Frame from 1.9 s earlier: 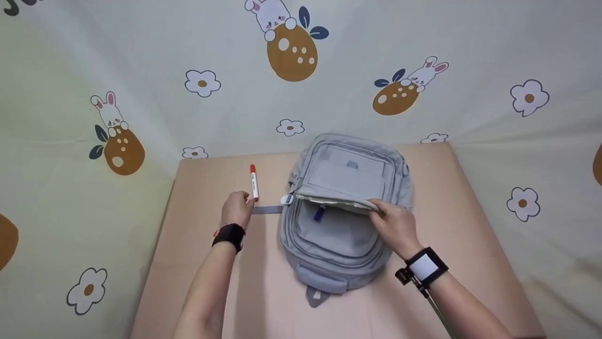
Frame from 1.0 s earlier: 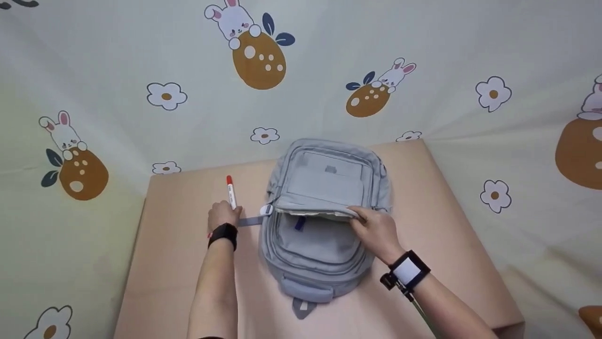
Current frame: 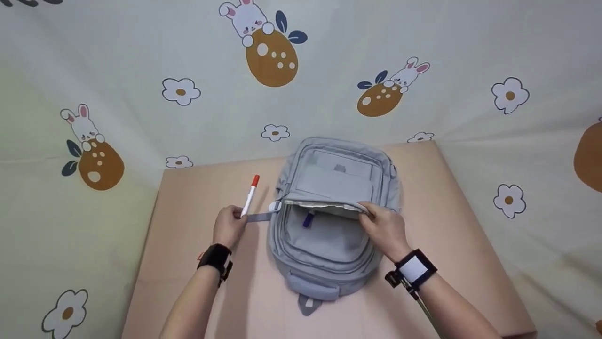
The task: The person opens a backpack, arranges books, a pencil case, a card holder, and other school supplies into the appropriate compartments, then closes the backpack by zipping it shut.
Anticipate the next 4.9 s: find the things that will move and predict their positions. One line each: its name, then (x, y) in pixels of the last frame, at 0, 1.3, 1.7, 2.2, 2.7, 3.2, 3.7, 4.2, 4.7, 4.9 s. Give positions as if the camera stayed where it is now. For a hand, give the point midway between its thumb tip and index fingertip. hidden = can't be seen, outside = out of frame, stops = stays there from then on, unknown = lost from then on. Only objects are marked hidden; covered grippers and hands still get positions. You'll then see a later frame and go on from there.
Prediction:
white marker with red cap: (250, 196) (326, 223) (330, 221) (328, 224) hidden hidden hidden hidden hidden hidden
left hand: (241, 217) (315, 239) (323, 230) (300, 233) (300, 226) (296, 244) (294, 251) (295, 252) (290, 232) (278, 203)
right hand: (356, 211) (354, 211) (355, 212) (354, 214) (349, 228) (342, 251) (342, 262) (328, 251) (312, 245) (311, 245)

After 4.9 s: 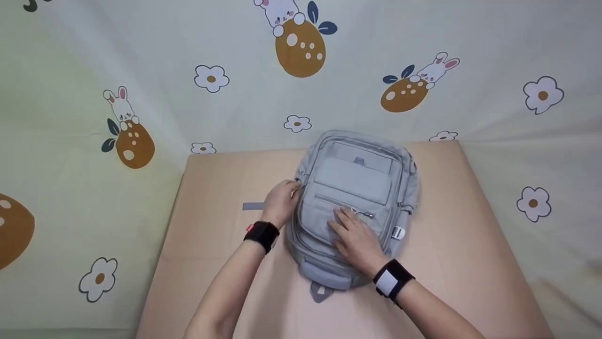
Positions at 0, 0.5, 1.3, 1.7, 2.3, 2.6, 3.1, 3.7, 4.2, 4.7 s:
left hand: (297, 191) (300, 188) (298, 189) (295, 196) (293, 203) (294, 204) (294, 203) (293, 211) (291, 221) (291, 221)
right hand: (327, 234) (327, 233) (326, 234) (326, 233) (329, 236) (324, 237) (302, 231) (306, 233) (306, 233) (336, 238)

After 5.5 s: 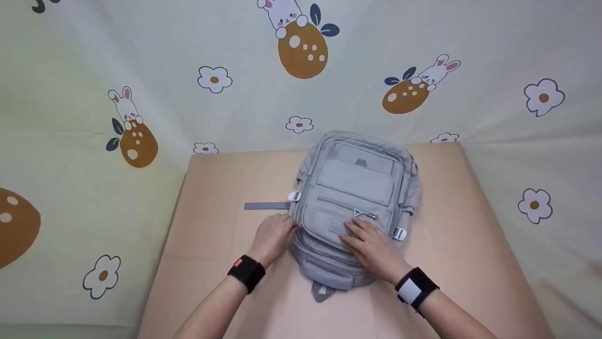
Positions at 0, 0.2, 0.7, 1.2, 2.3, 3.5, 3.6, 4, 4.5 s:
left hand: (293, 228) (297, 234) (307, 244) (305, 245) (339, 259) (345, 260) (342, 255) (341, 248) (338, 247)
right hand: (341, 244) (341, 245) (341, 245) (364, 246) (365, 248) (353, 259) (353, 259) (353, 259) (376, 257)

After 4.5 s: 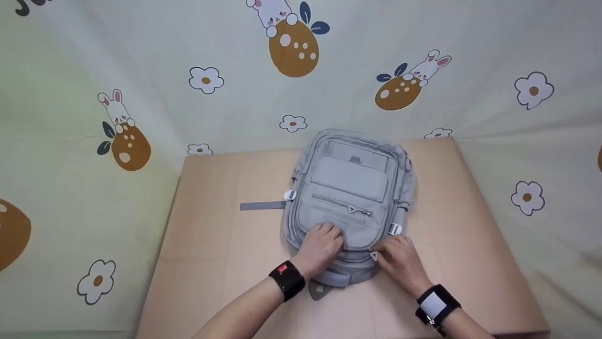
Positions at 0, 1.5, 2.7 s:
left hand: (335, 245) (360, 244) (359, 244)
right hand: (373, 253) (387, 236) (392, 211)

